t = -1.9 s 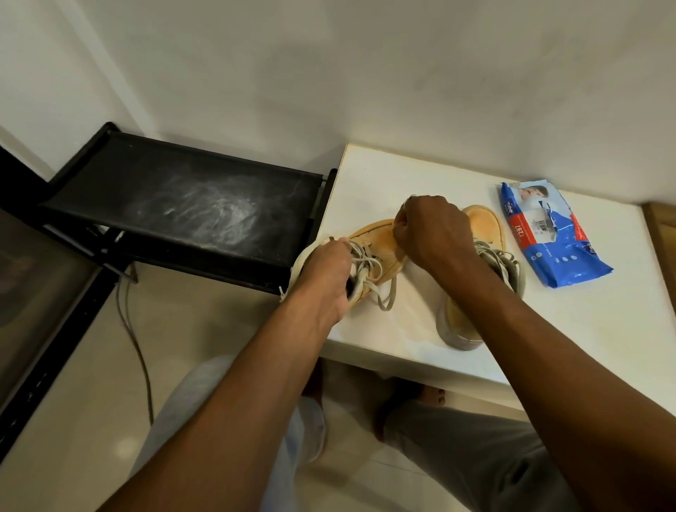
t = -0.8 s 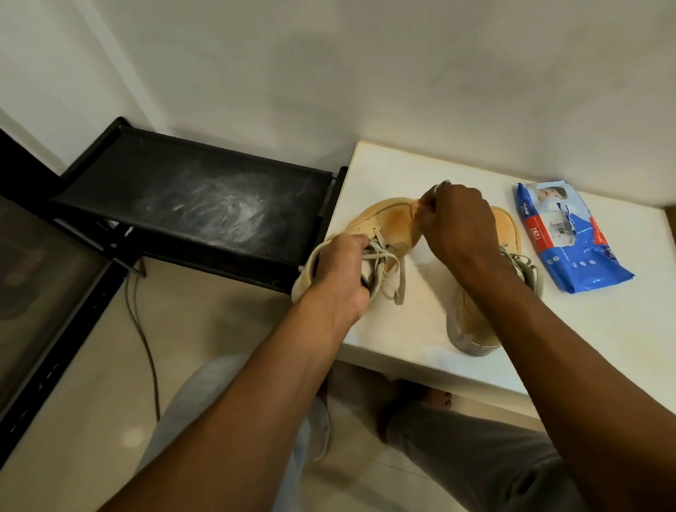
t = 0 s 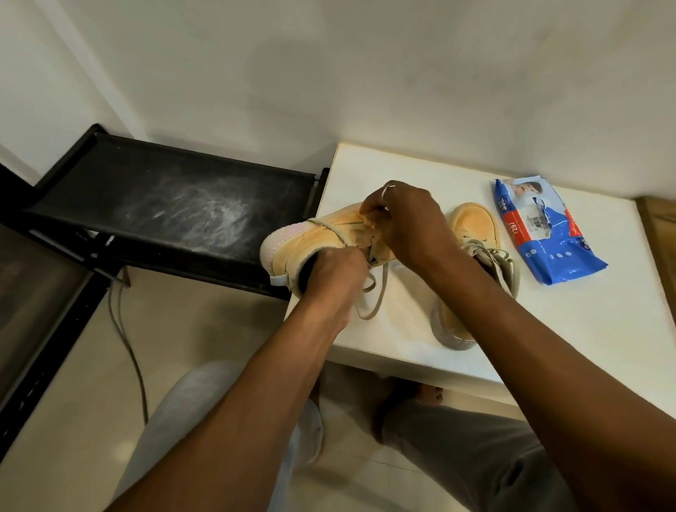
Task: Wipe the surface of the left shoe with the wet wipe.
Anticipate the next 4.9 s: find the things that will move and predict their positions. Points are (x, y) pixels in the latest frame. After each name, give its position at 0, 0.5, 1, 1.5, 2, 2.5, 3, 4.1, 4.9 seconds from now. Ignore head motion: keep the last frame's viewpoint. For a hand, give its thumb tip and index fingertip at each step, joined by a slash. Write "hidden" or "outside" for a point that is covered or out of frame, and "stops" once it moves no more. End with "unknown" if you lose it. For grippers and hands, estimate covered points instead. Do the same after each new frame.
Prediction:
tan lace-up sneaker: (333, 239) (333, 239) (337, 239) (337, 238) (338, 245) (345, 252) (352, 256) (346, 242) (353, 245)
small crumpled orange-stained wet wipe: (367, 219) (366, 221) (382, 218) (417, 221) (398, 227) (383, 251) (383, 216) (345, 261) (347, 231)
left hand: (359, 248)/(359, 259) (362, 256)/(357, 265) (365, 244)/(358, 252) (354, 235)/(353, 238) (334, 236)/(335, 238) (360, 238)/(353, 249) (350, 266)/(346, 252) (325, 268)/(343, 247) (333, 271)/(358, 235)
right hand: (382, 211)/(364, 211) (380, 216)/(362, 214) (398, 213)/(381, 211) (430, 217)/(432, 210) (402, 223)/(401, 223) (393, 244)/(394, 248) (392, 213)/(389, 213) (348, 261)/(349, 260) (354, 227)/(350, 222)

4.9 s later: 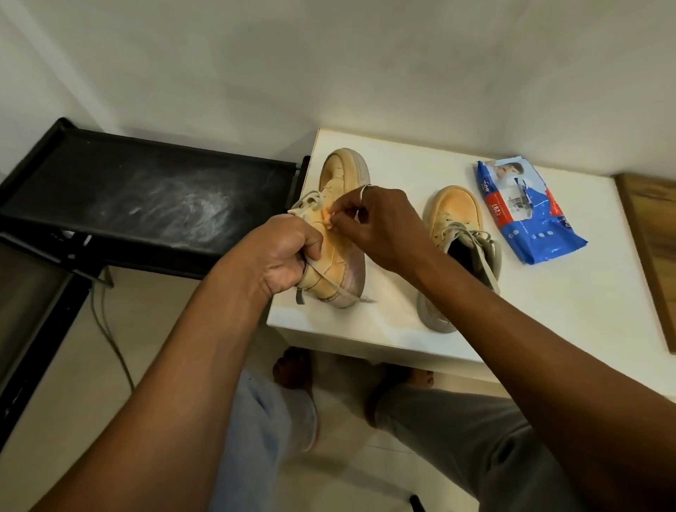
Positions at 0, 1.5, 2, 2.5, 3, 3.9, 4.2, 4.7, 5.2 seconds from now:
tan lace-up sneaker: (334, 232) (328, 226) (344, 231) (348, 242) (350, 238) (347, 237) (347, 237) (349, 242) (346, 234)
small crumpled orange-stained wet wipe: (327, 219) (334, 242) (345, 219) (330, 232) (347, 213) (344, 219) (341, 218) (360, 219) (351, 210)
left hand: (315, 259)/(339, 221) (305, 187)/(329, 212) (318, 202)/(337, 216) (324, 204)/(346, 225) (330, 210)/(350, 230) (323, 204)/(350, 226) (323, 204)/(350, 227) (326, 205)/(344, 228) (346, 236)/(332, 228)
right hand: (334, 214)/(330, 209) (335, 246)/(335, 243) (352, 213)/(347, 210) (338, 226)/(334, 226) (354, 205)/(350, 203) (348, 209)/(349, 212) (345, 213)/(345, 213) (363, 209)/(361, 206) (360, 201)/(356, 199)

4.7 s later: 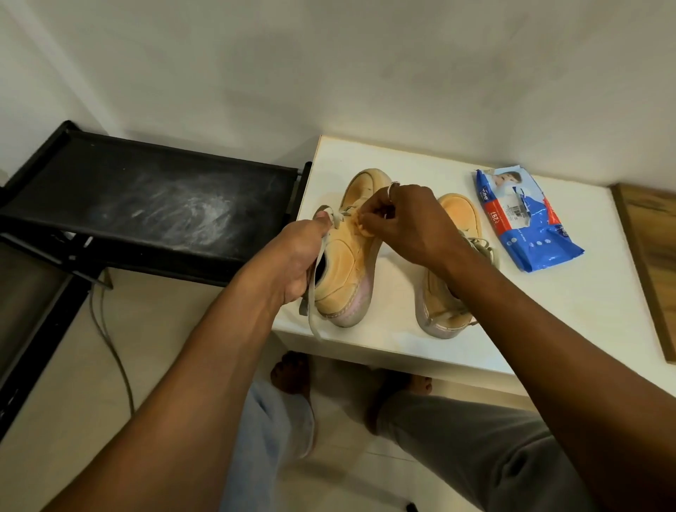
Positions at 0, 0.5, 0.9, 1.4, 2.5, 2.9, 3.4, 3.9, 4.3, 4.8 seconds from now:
tan lace-up sneaker: (349, 247) (346, 239) (347, 246) (348, 248) (342, 248) (339, 249) (336, 246) stops
small crumpled orange-stained wet wipe: (360, 225) (351, 216) (351, 221) (368, 219) (340, 250) (360, 221) (346, 229) (346, 228) (336, 258) (332, 245)
left hand: (327, 210)/(344, 233) (346, 241)/(332, 233) (342, 238)/(332, 235) (341, 241)/(326, 233) (329, 243)/(318, 235) (326, 241)/(314, 236) (321, 239)/(308, 234) (322, 240)/(307, 231) (318, 238)/(305, 231) (326, 241)/(315, 232)
right hand: (363, 215)/(361, 212) (360, 208)/(357, 205) (359, 213)/(355, 209) (370, 203)/(369, 201) (346, 245)/(338, 244) (364, 217)/(363, 216) (352, 227)/(352, 229) (352, 228)/(349, 229) (339, 254)/(338, 251) (338, 241)/(334, 236)

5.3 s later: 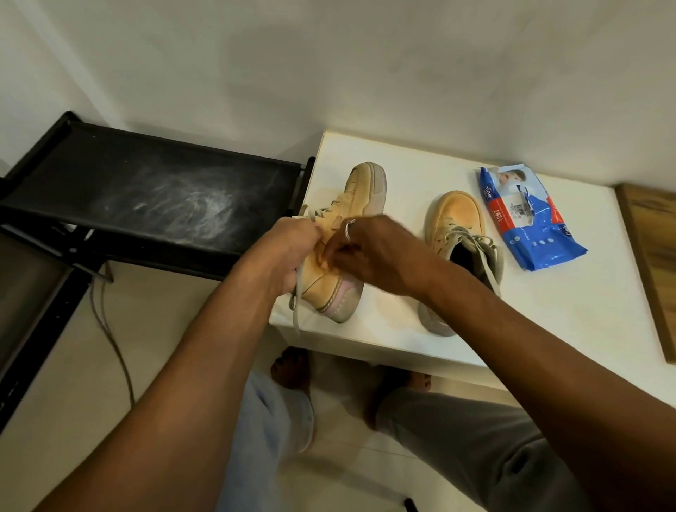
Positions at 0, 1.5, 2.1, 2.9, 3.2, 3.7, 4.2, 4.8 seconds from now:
small crumpled orange-stained wet wipe: (322, 261) (333, 249) (328, 256) (339, 234) (330, 247) (309, 287) (317, 257) (321, 250)
right hand: (330, 257)/(321, 253) (336, 245)/(334, 242) (330, 257)/(329, 254) (342, 228)/(346, 231) (332, 245)/(334, 244) (314, 279)/(315, 279) (320, 256)/(317, 251) (324, 248)/(322, 243)

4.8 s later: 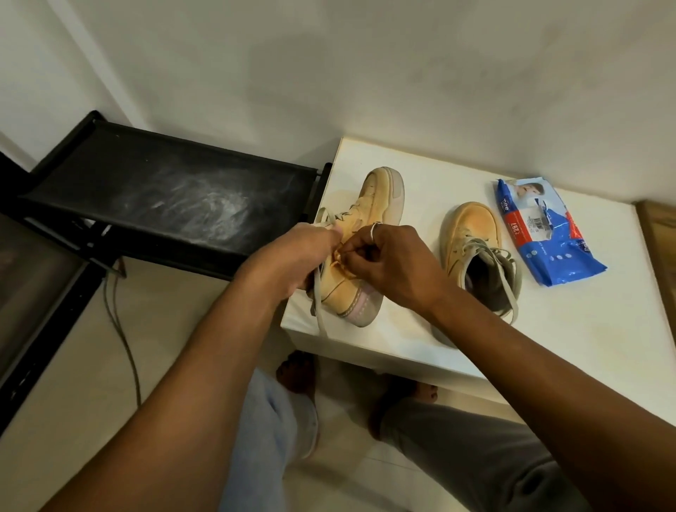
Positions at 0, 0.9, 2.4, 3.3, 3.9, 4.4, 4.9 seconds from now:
small crumpled orange-stained wet wipe: (338, 258) (340, 240) (325, 283) (327, 275) (340, 250) (363, 245) (353, 255)
left hand: (341, 229)/(341, 243) (335, 235)/(348, 248) (323, 235)/(338, 246) (326, 230)/(339, 243) (328, 230)/(341, 243) (333, 239)/(336, 246) (342, 265)/(342, 252)
right hand: (341, 256)/(339, 250) (343, 240)/(343, 230) (328, 277)/(329, 266) (325, 267)/(329, 262) (342, 244)/(342, 234) (367, 245)/(364, 236) (357, 251)/(353, 245)

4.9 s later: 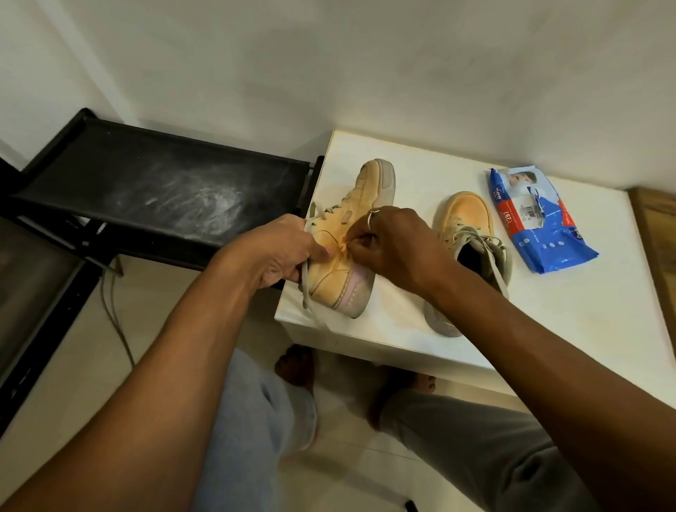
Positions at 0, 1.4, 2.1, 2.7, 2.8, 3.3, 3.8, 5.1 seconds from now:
tan lace-up sneaker: (344, 239) (340, 254) (346, 254) (345, 250) stops
small crumpled orange-stained wet wipe: (344, 246) (367, 217) (380, 207) (370, 196) (363, 193) (351, 200) (332, 217) (351, 202)
left hand: (334, 256)/(334, 243) (347, 222)/(332, 238) (360, 241)/(349, 242) (357, 262)/(348, 258) (359, 262)/(352, 260) (365, 264)/(360, 263) (372, 257)/(362, 259) (363, 255)/(361, 262)
right hand: (348, 242)/(345, 236) (373, 215)/(374, 214) (392, 204)/(388, 206) (381, 193)/(376, 196) (374, 188)/(372, 191) (367, 197)/(356, 200) (339, 211)/(332, 213) (361, 190)/(360, 189)

